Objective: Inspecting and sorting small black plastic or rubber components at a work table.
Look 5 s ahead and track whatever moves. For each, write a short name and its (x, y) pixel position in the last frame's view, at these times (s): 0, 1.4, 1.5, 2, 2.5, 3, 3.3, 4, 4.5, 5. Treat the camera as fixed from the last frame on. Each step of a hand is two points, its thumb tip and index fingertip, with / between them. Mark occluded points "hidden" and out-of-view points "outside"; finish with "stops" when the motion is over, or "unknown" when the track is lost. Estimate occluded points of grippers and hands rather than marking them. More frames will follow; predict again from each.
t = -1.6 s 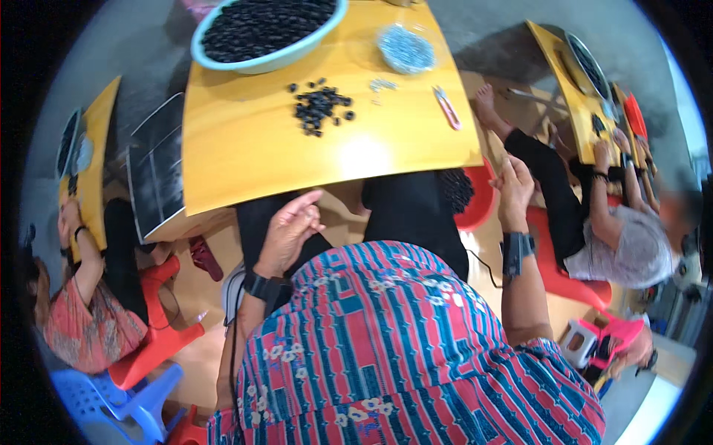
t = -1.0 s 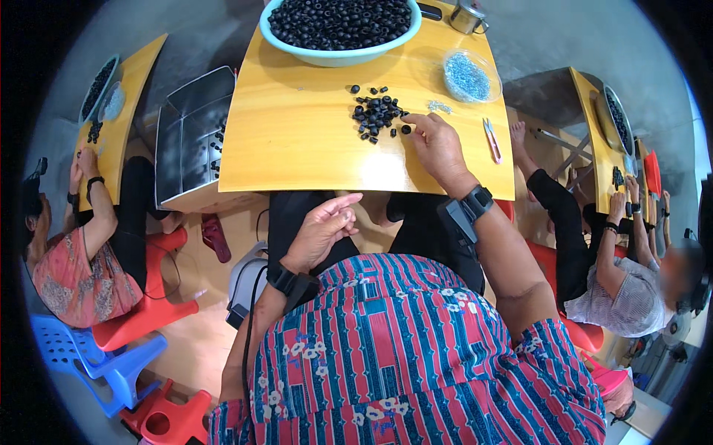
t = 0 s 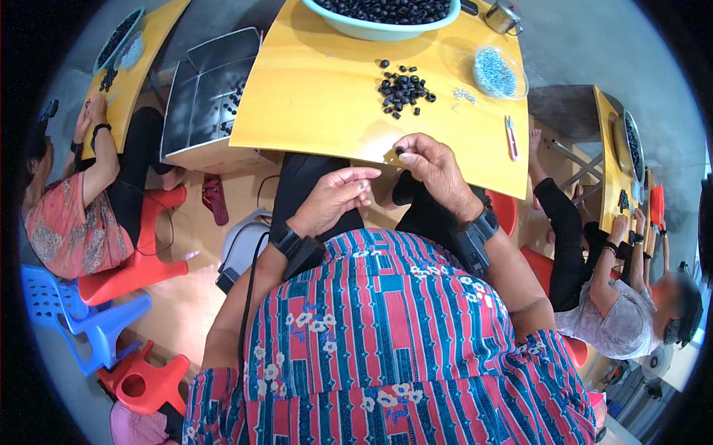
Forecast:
black round plastic housing: (400, 150) (365, 178) (365, 178) stops
tiny metal spring: hidden hidden hidden (457, 114) (447, 124) (376, 164) (372, 164) hidden hidden hidden
right hand: (403, 157)/(399, 152) (466, 118)/(469, 114) (466, 118)/(467, 117) (465, 119)/(463, 124) (453, 126)/(456, 124) (391, 166)/(387, 161) (386, 168)/(382, 163) (379, 173)/(376, 166) (373, 177)/(366, 163) (415, 134)/(415, 126)

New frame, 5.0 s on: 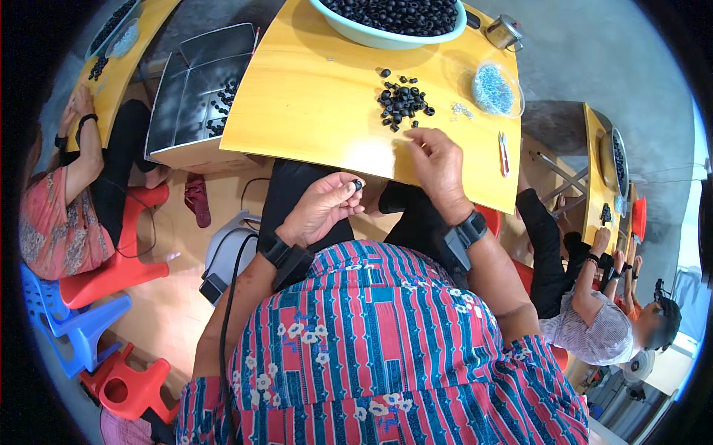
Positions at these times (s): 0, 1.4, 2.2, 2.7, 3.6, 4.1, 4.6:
small black plastic plunger: (414, 123) (380, 174) (370, 179) stops
right hand: (408, 146)/(409, 138) (385, 175)/(376, 166) (378, 178)/(368, 172) (376, 181)/(367, 173) stops

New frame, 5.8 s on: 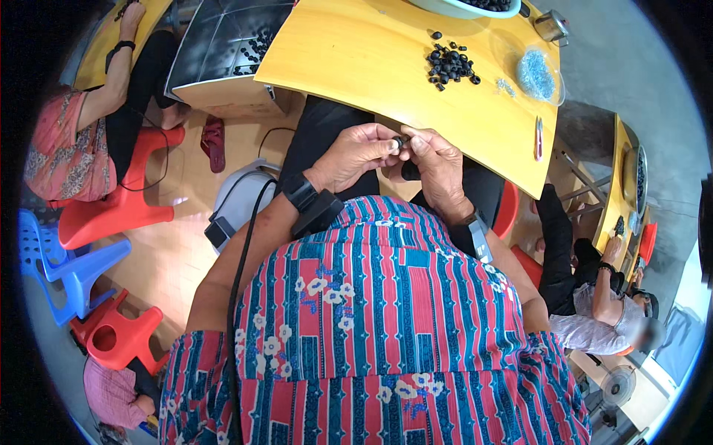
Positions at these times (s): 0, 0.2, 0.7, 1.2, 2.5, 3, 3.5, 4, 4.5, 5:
left hand: (393, 144)/(398, 143) (393, 144)/(397, 143) (394, 144)/(398, 143) (392, 145)/(398, 143) (395, 151)/(400, 145) (399, 152)/(409, 134) (403, 160)/(409, 139) (404, 154)/(410, 137) (400, 150)/(408, 135) (395, 145)/(402, 138)
right hand: (412, 140)/(405, 130) (414, 140)/(403, 133) (411, 142)/(403, 135) (409, 140)/(398, 136) (411, 147)/(396, 154) (403, 151)/(393, 154) (400, 156)/(395, 150) (402, 151)/(394, 146) (401, 146)/(393, 143) (422, 133)/(402, 151)

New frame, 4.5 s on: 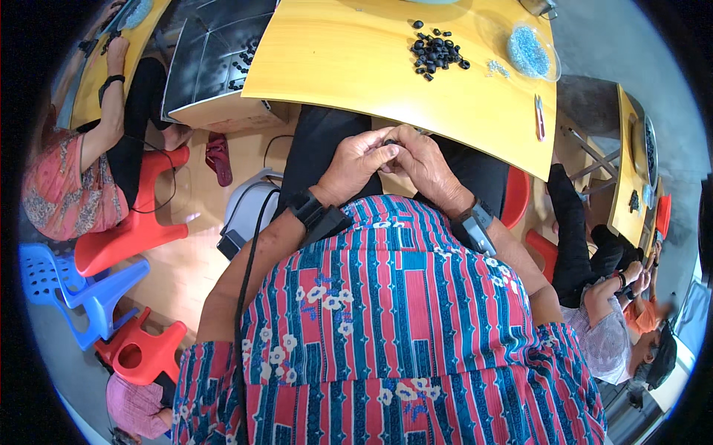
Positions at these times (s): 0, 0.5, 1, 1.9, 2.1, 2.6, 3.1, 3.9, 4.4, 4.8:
left hand: (394, 148)/(402, 132) (389, 145)/(395, 137) (390, 145)/(395, 135) (389, 145)/(390, 143) stops
right hand: (394, 144)/(387, 142) (413, 130)/(395, 150) (409, 133)/(399, 155) (400, 141)/(393, 137) (398, 141)/(392, 134) (400, 134)/(393, 129) (403, 131)/(395, 131) (402, 134)/(396, 134) stops

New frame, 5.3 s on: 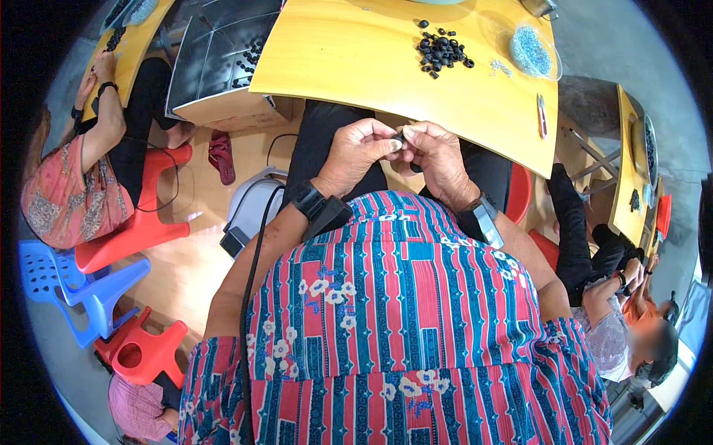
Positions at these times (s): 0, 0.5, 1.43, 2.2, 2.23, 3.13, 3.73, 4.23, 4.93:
left hand: (393, 141)/(395, 137) (393, 143)/(393, 139) (395, 147)/(396, 138) (403, 152)/(410, 130) (403, 152)/(409, 130) (401, 154)/(407, 127) (397, 148)/(406, 122) (404, 153)/(411, 127) (400, 145)/(406, 126)
right hand: (409, 132)/(402, 136) (408, 130)/(398, 132) (411, 134)/(397, 149) (401, 145)/(391, 144) (400, 146)/(391, 144) (398, 152)/(394, 141) (402, 147)/(398, 138) (400, 149)/(395, 136) (400, 140)/(392, 137)

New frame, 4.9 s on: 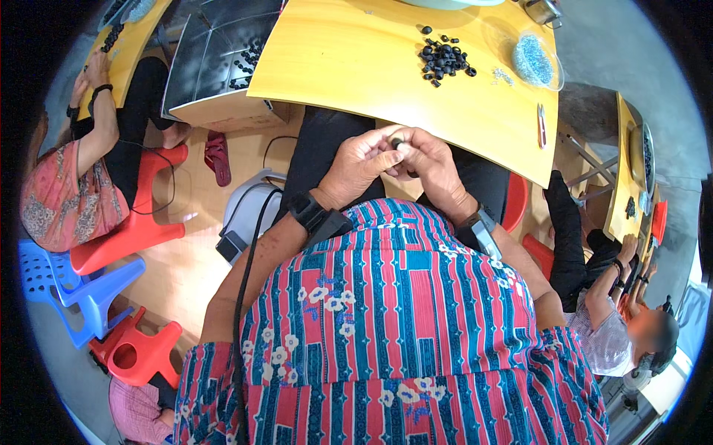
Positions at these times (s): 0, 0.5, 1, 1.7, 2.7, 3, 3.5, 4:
left hand: (401, 152)/(407, 133) (400, 154)/(403, 147) (397, 154)/(399, 152) (397, 156)/(397, 153) (398, 156)/(397, 150) (399, 157)/(399, 150) (398, 160)/(397, 153) (395, 148)/(404, 139)
right hand: (401, 147)/(392, 144) (415, 142)/(402, 155) (412, 143)/(403, 146) (411, 143)/(404, 147) (410, 141)/(402, 158) stops

